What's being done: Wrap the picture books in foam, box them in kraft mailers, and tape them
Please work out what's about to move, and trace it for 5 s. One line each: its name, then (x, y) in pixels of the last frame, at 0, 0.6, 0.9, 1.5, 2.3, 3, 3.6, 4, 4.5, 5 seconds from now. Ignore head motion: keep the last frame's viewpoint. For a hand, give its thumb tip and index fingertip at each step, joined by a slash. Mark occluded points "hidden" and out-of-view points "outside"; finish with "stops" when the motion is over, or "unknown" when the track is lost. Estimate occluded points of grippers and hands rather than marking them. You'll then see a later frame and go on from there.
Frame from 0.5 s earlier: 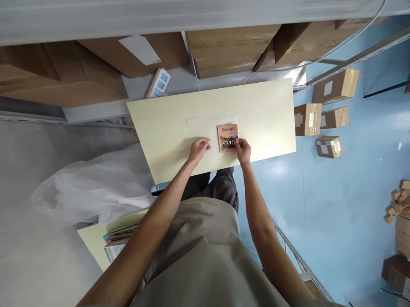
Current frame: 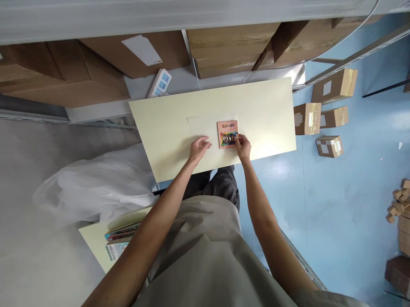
white foam sheet: (213, 136) (213, 136) (213, 136) (212, 135) (226, 128) (226, 129) (214, 135) (178, 138) (153, 122) (150, 121)
small pink picture book: (228, 135) (228, 134) (226, 134) (226, 134) (226, 131) (227, 132) (214, 137) (178, 140) (154, 124) (151, 123)
left hand: (210, 142)/(209, 139) (201, 139)/(199, 134) (191, 142)/(190, 140) (202, 140)/(198, 144) (231, 137)/(231, 136) (220, 135)/(219, 133) (207, 135)/(213, 135) (168, 139)/(175, 142) (149, 129)/(147, 126) (155, 138)/(152, 132)
right hand: (235, 135)/(235, 136) (235, 135)/(235, 136) (233, 135)/(234, 136) (234, 135)/(235, 135) (237, 137)/(234, 140) (238, 137)/(234, 136) (222, 138)/(224, 139) (191, 140)/(194, 143) (169, 127)/(167, 127) (170, 123)/(170, 122)

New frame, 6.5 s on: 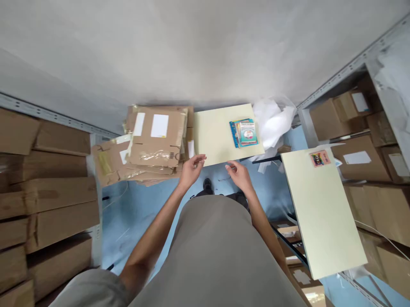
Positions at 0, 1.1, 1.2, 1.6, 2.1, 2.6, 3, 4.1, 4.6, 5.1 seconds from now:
kraft mailer box: (157, 136) (139, 126) (138, 119) (217, 115) (308, 186) (337, 212) (335, 207) (325, 208) (341, 215) (337, 213)
left hand: (204, 160)/(205, 156) (142, 136)/(146, 127) (132, 123)/(135, 115) (201, 106)/(201, 124) (332, 161)/(320, 163) (353, 191)/(344, 184) (343, 183)/(339, 180) (330, 192)/(326, 192) (359, 201)/(341, 198) (352, 206)/(338, 197)
right hand: (225, 166)/(225, 163) (194, 158)/(193, 155) (200, 157)/(200, 154) (270, 165)/(267, 160) (352, 218)/(343, 210) (367, 249)/(355, 247) (352, 234)/(345, 234) (351, 233)/(346, 225) (379, 243)/(362, 230) (370, 238)/(356, 230)

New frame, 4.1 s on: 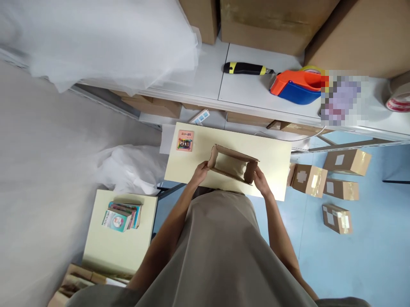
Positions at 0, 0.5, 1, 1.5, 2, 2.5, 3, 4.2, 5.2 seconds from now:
left hand: (210, 165)/(213, 163) (214, 163)/(215, 165) (222, 164)/(218, 161) (212, 168)/(213, 161) (221, 172)/(220, 168) (223, 171)/(219, 151) (222, 169)/(220, 161) (219, 161)/(219, 160) (276, 107)/(282, 102)
right hand: (251, 171)/(248, 163) (256, 170)/(251, 162) (253, 169)/(251, 164) (254, 181)/(253, 172) (252, 176)/(248, 171) (255, 172)/(263, 155) (254, 173)/(252, 166) (254, 167)/(253, 163) (286, 98)/(299, 81)

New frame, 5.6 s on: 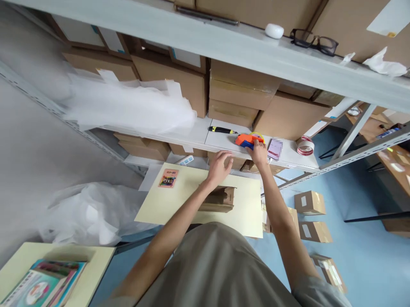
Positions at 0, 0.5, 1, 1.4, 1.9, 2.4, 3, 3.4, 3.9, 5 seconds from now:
orange and blue tape dispenser: (250, 142) (228, 181) (221, 193) (220, 204) (222, 204) (217, 191) (205, 190) (211, 192) (208, 197) (228, 199)
left hand: (231, 160)/(234, 158) (219, 192)/(217, 189) (204, 192)/(206, 186) (208, 188)/(207, 191) (203, 192)/(203, 195) (191, 191)/(192, 195) (202, 197)/(197, 196) (210, 210)/(198, 184) unknown
right hand: (245, 146)/(251, 141) (222, 186)/(224, 181) (215, 201)/(220, 194) (217, 212)/(222, 204) (219, 206)/(229, 208) (208, 192)/(223, 195) (195, 189)/(211, 193) (200, 192)/(217, 197) (200, 196)/(218, 198) (217, 203)/(226, 198)

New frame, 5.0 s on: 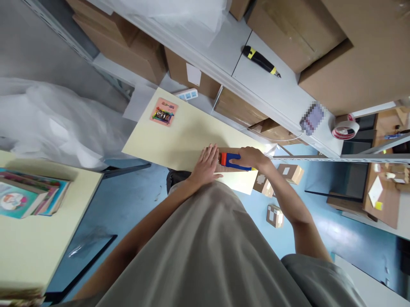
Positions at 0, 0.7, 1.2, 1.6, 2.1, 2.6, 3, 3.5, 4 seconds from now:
kraft mailer box: (226, 160) (230, 161) (230, 161) (231, 160) (218, 158) (222, 164) (222, 164) (217, 155) (215, 153)
orange and blue tape dispenser: (236, 160) (278, 166) (262, 164) (256, 163) (250, 163) (276, 121) (283, 98) (286, 98) (286, 98)
left hand: (221, 173)/(221, 150) (215, 170)/(218, 150) (216, 170)/(219, 151) (216, 169)/(218, 150) (199, 167)/(208, 146) (260, 138)/(280, 116) (263, 136)/(274, 119) (192, 148)/(188, 143) (192, 149)/(191, 156)
right hand: (226, 162)/(234, 159) (269, 167)/(280, 171) (257, 164)/(265, 163) (254, 163)/(261, 165) (245, 165)/(250, 165) (276, 125)/(282, 123) (285, 104)/(290, 96) (232, 154)/(234, 148) (230, 154)/(227, 153)

